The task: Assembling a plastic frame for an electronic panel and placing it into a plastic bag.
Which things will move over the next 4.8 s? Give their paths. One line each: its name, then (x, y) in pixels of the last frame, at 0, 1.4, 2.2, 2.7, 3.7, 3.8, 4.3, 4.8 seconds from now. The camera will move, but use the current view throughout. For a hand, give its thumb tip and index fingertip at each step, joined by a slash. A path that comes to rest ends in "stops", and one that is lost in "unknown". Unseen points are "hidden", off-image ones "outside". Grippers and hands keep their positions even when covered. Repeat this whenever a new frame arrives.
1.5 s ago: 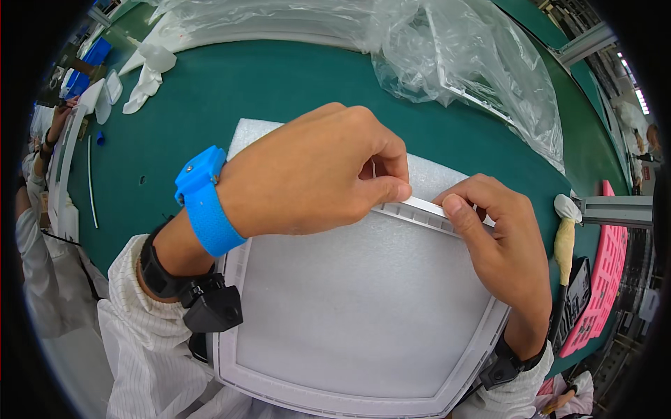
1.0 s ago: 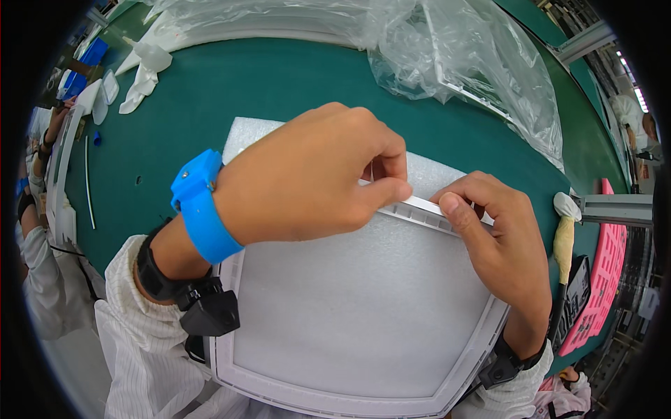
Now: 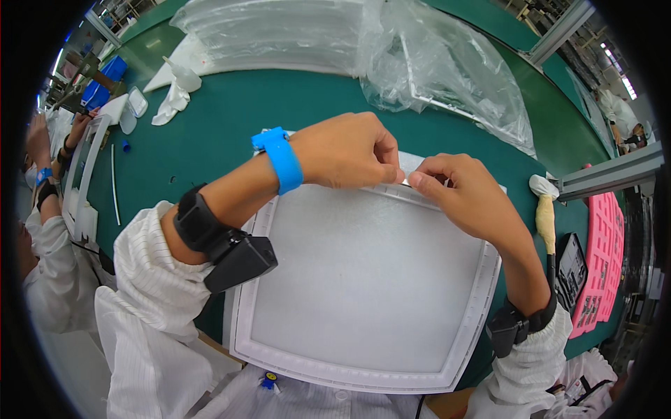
left hand: (398, 180)/(381, 178) (395, 176)/(381, 172) (386, 175)/(377, 174) (383, 178)/(365, 174) (379, 176)/(362, 171) (373, 174)/(357, 170) (373, 173)/(356, 165) (378, 181)/(372, 160)
right hand: (415, 179)/(423, 184) (413, 177)/(423, 185) (407, 177)/(425, 187) (425, 187)/(441, 194) (416, 184)/(432, 189) (418, 185)/(433, 189) (423, 182)/(438, 189) (487, 290)/(501, 288)

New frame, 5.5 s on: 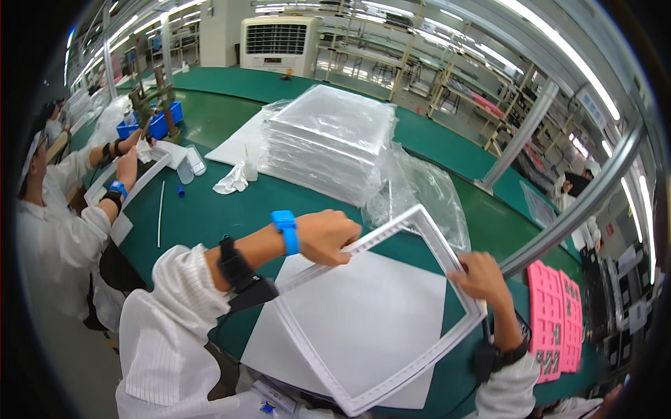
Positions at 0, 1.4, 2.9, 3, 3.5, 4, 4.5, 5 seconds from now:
white rectangular plastic frame: (380, 309) (348, 332) stops
left hand: (349, 257)/(342, 248) (369, 259)/(365, 257) (371, 264)/(365, 262) (370, 263)/(364, 262) (358, 259)/(353, 258) (357, 259)/(352, 257) (379, 268)/(364, 263) (381, 269)/(373, 266)
right hand: (449, 278)/(461, 272) (405, 263)/(404, 261) (381, 266)/(389, 272) (380, 266)/(389, 272) (383, 268)/(395, 274) (383, 268)/(396, 275) (386, 270)/(396, 275) (407, 272)/(418, 265)

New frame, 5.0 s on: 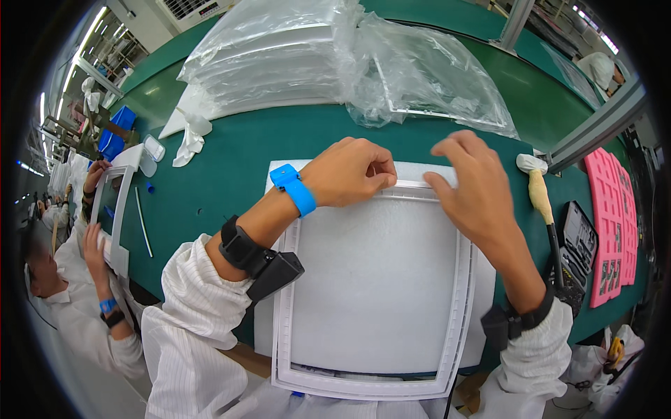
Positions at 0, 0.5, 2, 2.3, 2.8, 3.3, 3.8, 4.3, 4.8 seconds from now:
white rectangular plastic frame: (374, 286) (373, 277) (378, 286) (378, 287) (376, 288) (375, 286) (385, 287) (394, 263) (382, 280)
left hand: (393, 184)/(381, 180) (384, 179)/(379, 170) (395, 189)/(374, 192) (397, 190)/(369, 194) (392, 194)/(371, 193) (374, 193)/(362, 190) (396, 201)/(392, 192) (367, 171)/(360, 163) (299, 270)/(278, 263)
right hand: (430, 180)/(445, 166) (455, 294)/(477, 288) (407, 190)/(417, 192) (405, 191)/(418, 194) (403, 194)/(423, 197) (401, 193)/(424, 200) (503, 212)/(511, 212) (492, 231)/(510, 228) (414, 184)/(417, 175)

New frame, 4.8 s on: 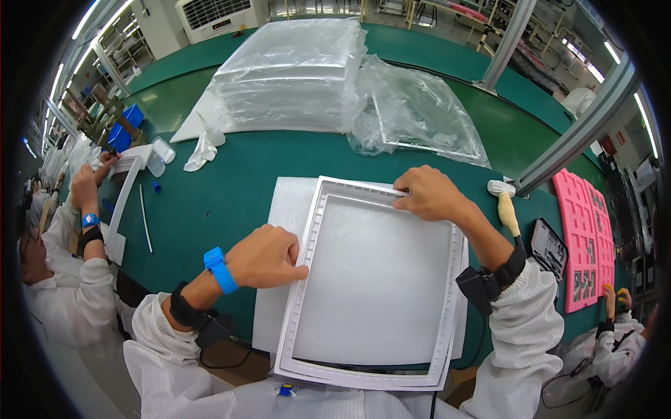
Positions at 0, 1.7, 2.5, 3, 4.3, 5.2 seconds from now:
white rectangular plastic frame: (372, 283) (375, 292) (368, 286) (378, 269) (360, 282) (360, 280)
left hand: (301, 270)/(282, 264) (372, 200)/(354, 199) (297, 267)/(279, 261) (244, 220)/(283, 232) (315, 188)/(315, 180) (351, 195)/(341, 196)
right hand: (400, 204)/(403, 198) (400, 203)/(414, 206) (399, 213)/(406, 201) (461, 194)/(475, 191) (459, 270)/(473, 264) (361, 196)/(367, 203)

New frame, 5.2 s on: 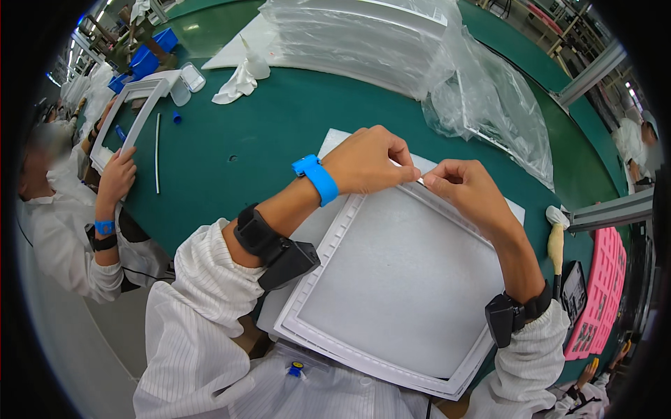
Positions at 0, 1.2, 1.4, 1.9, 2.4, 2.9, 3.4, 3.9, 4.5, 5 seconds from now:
white rectangular plastic frame: (398, 277) (399, 274) (399, 272) (399, 271) (400, 279) (393, 281) (388, 268) (360, 276) stops
left hand: (416, 176)/(401, 173) (414, 179)/(400, 178) (416, 180)/(400, 178) (413, 179)/(399, 177) (366, 145)/(366, 141) (343, 240)/(338, 205) (375, 155)/(380, 144) (395, 181)/(401, 170) (426, 184)/(410, 182) (422, 181)/(407, 180)
right hand: (427, 181)/(429, 189) (426, 184)/(432, 194) (424, 183)/(432, 195) (422, 184)/(431, 195) (421, 182)/(429, 189) (395, 184)/(374, 156) (459, 158)/(452, 129) (454, 199)/(463, 180) (439, 180)/(445, 193) (434, 185)/(443, 193)

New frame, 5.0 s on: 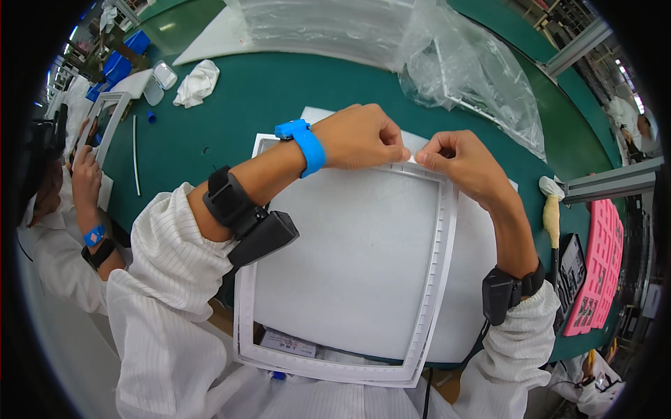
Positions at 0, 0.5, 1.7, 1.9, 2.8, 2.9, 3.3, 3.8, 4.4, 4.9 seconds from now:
white rectangular plastic frame: (348, 258) (349, 262) (399, 244) (405, 256) (397, 264) (399, 265) (396, 264) (410, 265) (399, 270) (366, 266)
left hand: (404, 155)/(389, 155) (361, 149)/(334, 149) (369, 131)/(354, 126) (355, 176)/(331, 173) (385, 137)/(377, 142) (386, 135)/(378, 140) (383, 141)/(380, 141) (397, 152)/(404, 141) (407, 175)/(411, 167) (419, 181)/(409, 173)
right hand: (418, 158)/(428, 166) (384, 156)/(427, 164) (471, 174)/(476, 172) (456, 172)/(461, 170) (395, 145)/(413, 163) (395, 145)/(415, 164) (396, 145)/(416, 163) (529, 212)/(533, 208) (499, 219)/(504, 209) (466, 199)/(467, 192)

